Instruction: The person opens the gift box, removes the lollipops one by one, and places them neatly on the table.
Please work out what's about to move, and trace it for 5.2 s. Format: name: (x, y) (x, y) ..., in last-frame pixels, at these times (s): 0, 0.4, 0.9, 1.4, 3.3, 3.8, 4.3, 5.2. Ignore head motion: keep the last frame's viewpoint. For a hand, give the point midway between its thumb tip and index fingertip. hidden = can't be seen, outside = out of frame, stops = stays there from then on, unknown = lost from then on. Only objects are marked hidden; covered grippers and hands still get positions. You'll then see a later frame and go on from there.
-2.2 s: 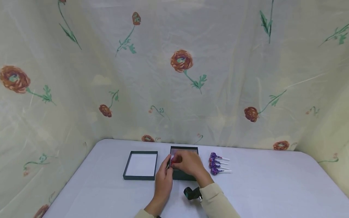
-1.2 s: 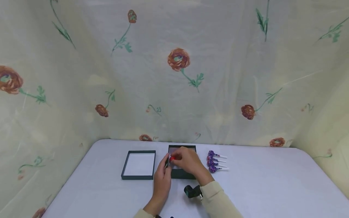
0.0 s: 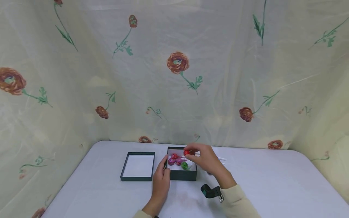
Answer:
red lollipop: (188, 153) (203, 157) (211, 164) (214, 167) (213, 176) stops
right hand: (188, 151) (201, 155) (210, 160) (214, 164) (213, 173) (213, 172) (213, 172) (215, 168)

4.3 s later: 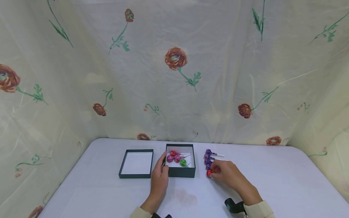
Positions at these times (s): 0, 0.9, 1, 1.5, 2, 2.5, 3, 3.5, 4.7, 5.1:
right hand: (212, 169) (213, 165) (213, 164) (208, 158) (196, 150) (185, 147) (181, 149) (180, 152) stops

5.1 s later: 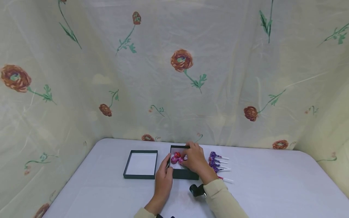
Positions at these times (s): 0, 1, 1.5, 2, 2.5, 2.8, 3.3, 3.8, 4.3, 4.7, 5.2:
pink lollipop: (181, 160) (180, 155) (186, 148) (201, 148) (209, 149) (213, 150) (221, 151) (225, 154) (226, 157) stops
right hand: (185, 156) (184, 151) (189, 147) (202, 145) (209, 146) (213, 147) (221, 148) (225, 151) (226, 153) stops

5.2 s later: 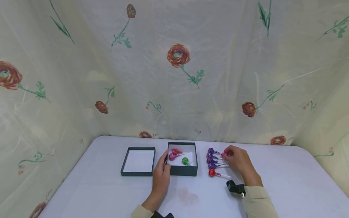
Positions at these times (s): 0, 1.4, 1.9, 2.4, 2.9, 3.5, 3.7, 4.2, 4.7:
right hand: (224, 152) (219, 147) (210, 145) (203, 145) (192, 145) (180, 145) (179, 147) (177, 152) (177, 155)

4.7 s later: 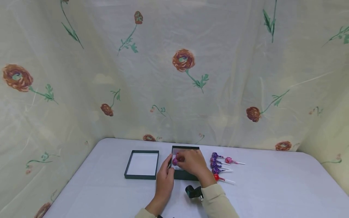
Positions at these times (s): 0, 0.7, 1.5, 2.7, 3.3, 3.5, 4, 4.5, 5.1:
pink lollipop: (176, 162) (176, 164) (176, 164) (178, 156) (191, 151) (199, 152) (218, 153) (230, 158) (231, 161)
right hand: (180, 158) (180, 158) (181, 160) (181, 152) (192, 148) (199, 149) (218, 150) (230, 155) (232, 159)

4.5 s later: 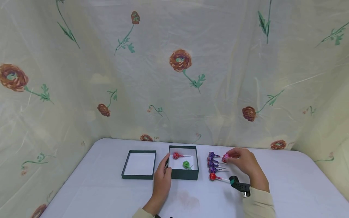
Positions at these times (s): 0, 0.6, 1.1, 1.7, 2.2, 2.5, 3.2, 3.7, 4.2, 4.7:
pink lollipop: (226, 157) (227, 160) (228, 162) (228, 164) stops
right hand: (226, 154) (228, 158) (228, 159) (229, 160) (229, 159) (227, 156) (215, 151) (206, 151) (199, 151) (191, 154)

